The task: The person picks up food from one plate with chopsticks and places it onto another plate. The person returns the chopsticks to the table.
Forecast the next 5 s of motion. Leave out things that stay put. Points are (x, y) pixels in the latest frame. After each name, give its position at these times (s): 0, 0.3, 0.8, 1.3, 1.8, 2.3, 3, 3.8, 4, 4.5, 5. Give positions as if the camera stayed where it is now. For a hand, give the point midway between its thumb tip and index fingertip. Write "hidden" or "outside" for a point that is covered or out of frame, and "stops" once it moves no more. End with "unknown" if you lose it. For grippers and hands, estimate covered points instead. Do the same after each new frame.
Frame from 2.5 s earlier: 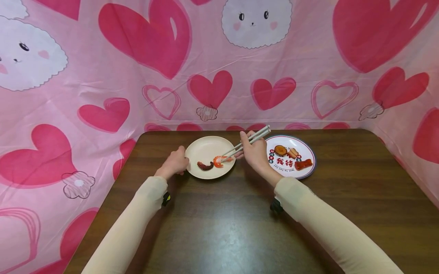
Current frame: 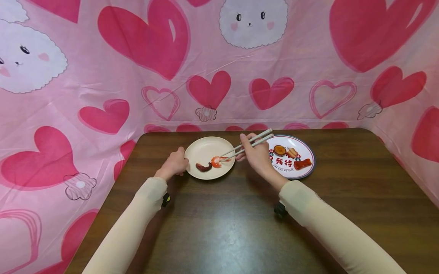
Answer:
pair of pale chopsticks: (247, 145) (248, 145) (255, 144) (260, 144) (267, 145) (281, 145) (300, 148) (311, 151) stops
right hand: (241, 139) (242, 138) (249, 137) (253, 138) (260, 138) (274, 138) (293, 140) (304, 142) stops

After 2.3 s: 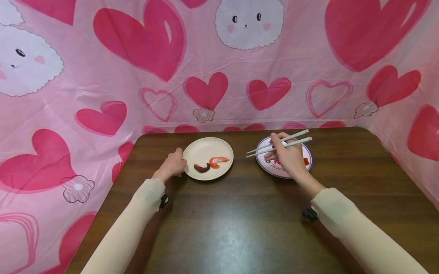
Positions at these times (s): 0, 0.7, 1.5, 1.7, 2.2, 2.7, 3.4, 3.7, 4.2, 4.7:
pair of pale chopsticks: (279, 145) (297, 148) (308, 150) (309, 150) (311, 150) (309, 147) (309, 143) (309, 143) (310, 144) (312, 146)
right hand: (272, 138) (290, 140) (301, 142) (303, 142) (305, 141) (304, 139) (305, 136) (305, 135) (306, 136) (308, 138)

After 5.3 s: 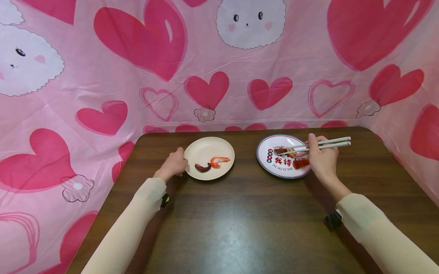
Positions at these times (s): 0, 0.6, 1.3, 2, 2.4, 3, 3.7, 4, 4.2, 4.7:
pair of pale chopsticks: (313, 146) (313, 146) (313, 146) (312, 146) (309, 145) (303, 144) (296, 144) (294, 144) (291, 144) (283, 145)
round brown abalone piece: (280, 151) (280, 151) (278, 150) (275, 150) (272, 149) (264, 149) (257, 149) (254, 149) (252, 149) (245, 151)
right hand: (310, 138) (310, 138) (309, 138) (307, 138) (305, 137) (296, 136) (289, 136) (285, 136) (283, 136) (274, 137)

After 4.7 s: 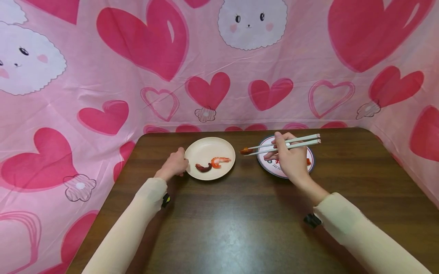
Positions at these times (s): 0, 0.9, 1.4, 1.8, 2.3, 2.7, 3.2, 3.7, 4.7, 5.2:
pair of pale chopsticks: (283, 145) (269, 143) (260, 143) (254, 142) (249, 142) (246, 141) (240, 138) (238, 138) (241, 141) (243, 143)
round brown abalone piece: (246, 151) (235, 151) (229, 151) (226, 151) (223, 151) (222, 151) (219, 150) stops
right hand: (275, 138) (261, 136) (254, 136) (248, 136) (242, 136) (239, 136) (233, 133) (231, 134) (233, 136) (235, 137)

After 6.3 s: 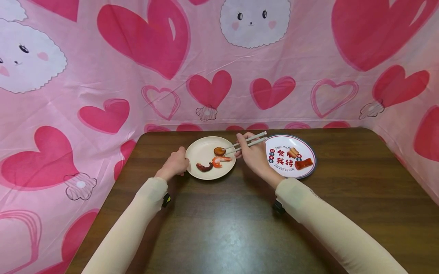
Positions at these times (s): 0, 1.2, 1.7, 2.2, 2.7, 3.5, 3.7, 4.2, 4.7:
pair of pale chopsticks: (246, 143) (249, 144) (252, 145) (256, 146) (265, 148) (276, 150) (278, 150) (284, 151) (288, 151)
right hand: (237, 138) (240, 139) (244, 139) (248, 141) (256, 141) (269, 144) (271, 144) (275, 145) (280, 144)

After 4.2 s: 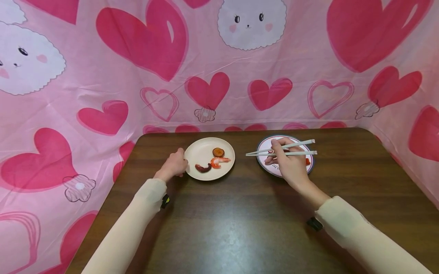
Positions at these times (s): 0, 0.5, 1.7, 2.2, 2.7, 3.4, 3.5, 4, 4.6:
pair of pale chopsticks: (281, 151) (286, 151) (303, 151) (310, 150) (321, 152) (340, 153) stops
right hand: (272, 145) (277, 144) (293, 143) (301, 143) (310, 143) (330, 145) stops

